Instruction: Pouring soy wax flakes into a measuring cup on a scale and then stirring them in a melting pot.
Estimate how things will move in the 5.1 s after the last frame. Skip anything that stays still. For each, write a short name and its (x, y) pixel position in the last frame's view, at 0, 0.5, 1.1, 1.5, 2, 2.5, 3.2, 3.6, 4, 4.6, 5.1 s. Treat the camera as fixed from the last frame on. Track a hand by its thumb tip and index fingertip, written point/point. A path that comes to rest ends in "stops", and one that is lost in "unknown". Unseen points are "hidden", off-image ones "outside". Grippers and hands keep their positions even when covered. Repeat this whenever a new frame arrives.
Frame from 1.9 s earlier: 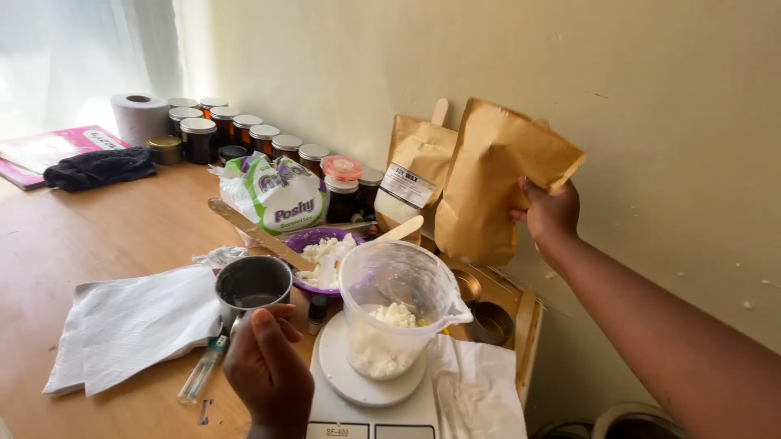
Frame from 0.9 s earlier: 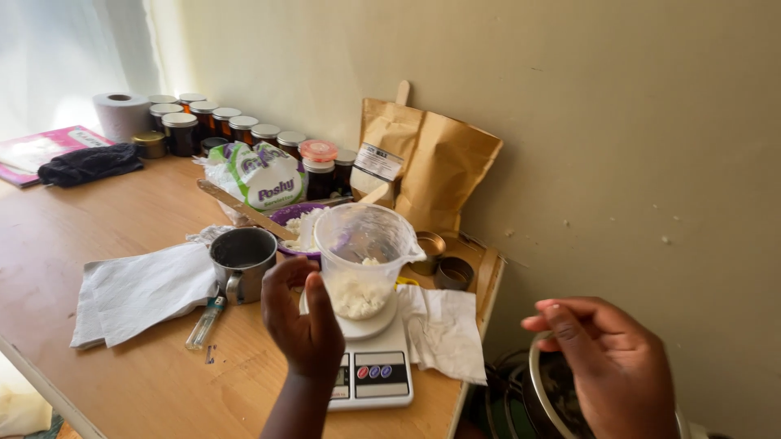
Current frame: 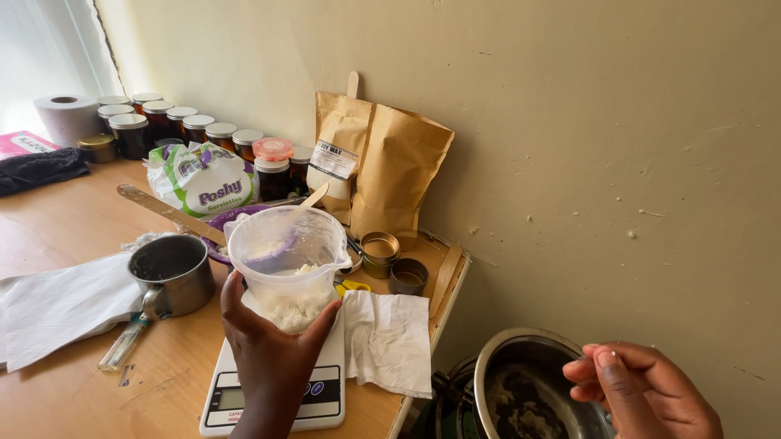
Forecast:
clear plastic measuring cup: (289, 265) (285, 261) (286, 264) (286, 264) (309, 264) (553, 348) (541, 372) (544, 368) (536, 368) (545, 372) (543, 371)
left hand: (335, 311)/(239, 276) (329, 298)/(237, 268) (316, 305)/(217, 266) (213, 209)/(228, 203) (249, 218)/(243, 246) (485, 278)/(469, 327) (490, 360)/(471, 376) (485, 359)/(470, 377) (496, 364)/(471, 373) (505, 371)/(477, 376) (512, 372)/(480, 378)
right hand: (607, 357)/(587, 352) (570, 349)/(558, 345) (551, 352)/(539, 335) (557, 353)/(545, 337) (589, 353)/(566, 340) (700, 348)/(658, 314) (615, 352)/(605, 338) (568, 285)/(567, 277) (464, 255)/(442, 233) (474, 259)/(448, 256) (455, 259)/(449, 256)

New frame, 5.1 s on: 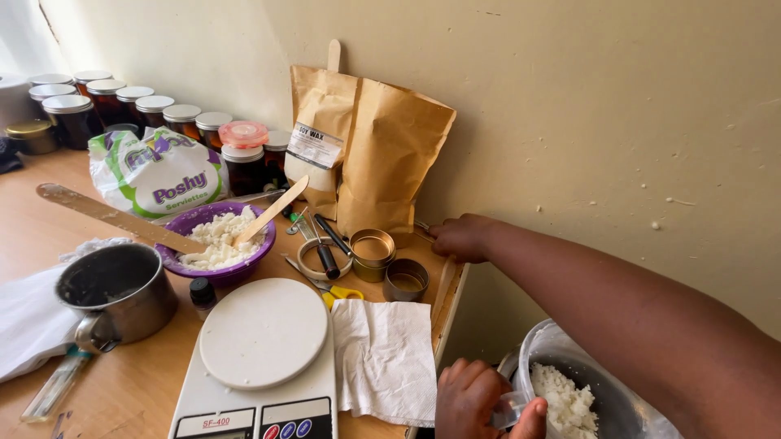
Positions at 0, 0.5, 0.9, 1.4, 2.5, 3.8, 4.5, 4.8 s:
clear plastic measuring cup: (571, 391) (594, 395) (590, 392) (588, 394) (589, 405) (579, 403) (580, 398) (575, 397)
tapered wooden spatula: (448, 287) (552, 272) (744, 405) (761, 436) (712, 429) outside outside outside
left hand: (542, 401)/(502, 405) (540, 395)/(503, 408) (536, 393)/(505, 407) (533, 397)/(504, 412) (538, 412)/(521, 417) (540, 411)/(522, 413) (537, 408)/(513, 428) (540, 410)/(519, 427)
right hand: (459, 256)/(451, 253) (568, 261)/(582, 267) (779, 388)/outside (742, 395)/(747, 385) (714, 387)/(692, 381) (678, 414)/(652, 391) (739, 422)/(717, 395) (645, 413)/(622, 391)

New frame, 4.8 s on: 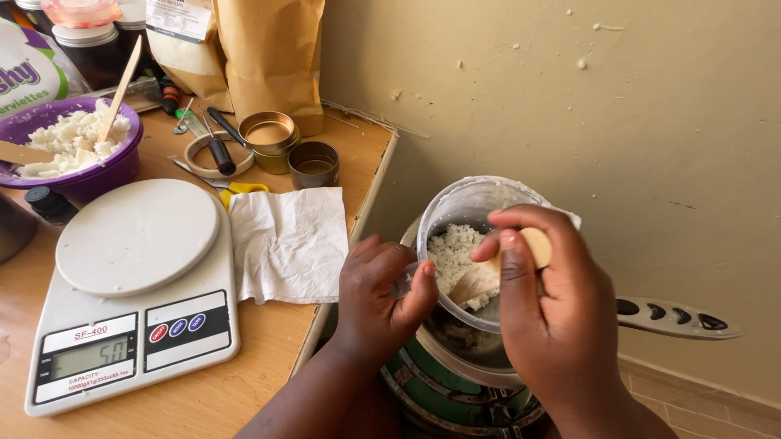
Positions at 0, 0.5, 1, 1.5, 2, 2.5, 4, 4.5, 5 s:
clear plastic measuring cup: (480, 250) (487, 249) (494, 263) (481, 265) (486, 265) (486, 264) (479, 264) (486, 264) (491, 253)
tapered wooden spatula: (493, 272) (513, 269) (600, 236) (523, 242) (521, 232) (514, 261) (505, 261) (552, 247) (477, 265)
left hand: (429, 262)/(415, 283) (424, 259)/(406, 289) (422, 266)/(408, 295) (419, 262)/(398, 297) stops
right hand: (513, 237)/(495, 222) (539, 259)/(511, 256) (650, 213)/(641, 212) (547, 220)/(531, 218) (547, 222)/(528, 214) (549, 234)/(524, 227) (536, 227)/(517, 222) (596, 221)/(595, 202) (461, 258)/(445, 233)

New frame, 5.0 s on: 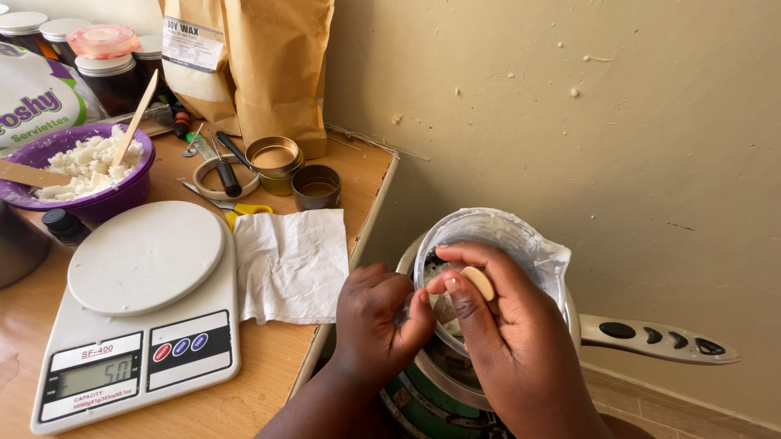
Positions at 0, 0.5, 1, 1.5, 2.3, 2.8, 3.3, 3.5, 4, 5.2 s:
clear plastic measuring cup: (486, 274) (479, 284) (484, 287) (479, 288) (477, 288) (481, 289) (488, 289) (487, 290) (478, 286) (481, 293)
tapered wooden spatula: (470, 288) (500, 284) (541, 274) (522, 264) (498, 280) (527, 291) (563, 277) (571, 266) (520, 264) (519, 260)
right hand: (454, 281)/(440, 256) (514, 247)/(497, 250) (558, 249)/(535, 246) (539, 248)/(521, 240) (528, 248)/(505, 258) (555, 265)/(520, 279) (574, 265)/(545, 268) (594, 246)/(573, 248) (557, 239)/(532, 244) (560, 246)/(547, 242)

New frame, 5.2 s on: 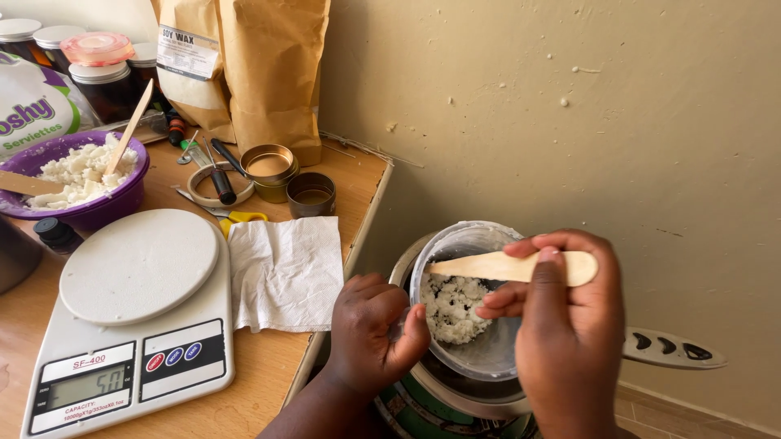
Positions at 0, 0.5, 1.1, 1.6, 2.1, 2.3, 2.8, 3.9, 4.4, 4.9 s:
tapered wooden spatula: (511, 267) (500, 298) (515, 282) (484, 292) (524, 273) (501, 276) (522, 296) (499, 288) (491, 297) (531, 281)
right hand: (551, 254)/(539, 249) (524, 264)/(504, 269) (521, 277)/(499, 282) (508, 259)/(487, 270) (536, 253)/(522, 254) (534, 250)/(513, 256) (543, 260)/(525, 273) (522, 260)/(497, 272) (506, 271)/(484, 289) (557, 263)/(528, 270)

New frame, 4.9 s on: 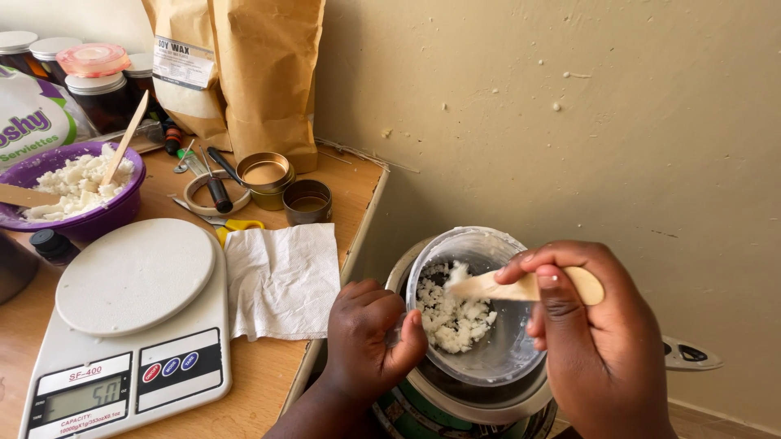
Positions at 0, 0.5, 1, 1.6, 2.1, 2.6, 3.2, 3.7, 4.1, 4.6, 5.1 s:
tapered wooden spatula: (525, 287) (516, 302) (500, 280) (525, 281) (495, 294) (522, 282) (535, 283) (498, 286) (486, 307) (517, 292) (486, 312)
right hand: (550, 268)/(522, 275) (525, 316)/(493, 300) (538, 257)/(521, 259) (543, 265)/(516, 270) (523, 262)/(502, 273) (543, 264)/(522, 259) (564, 257)/(547, 258) (531, 265)/(516, 259) (515, 275)/(487, 286) (546, 268)/(526, 268) (497, 279)/(483, 286)

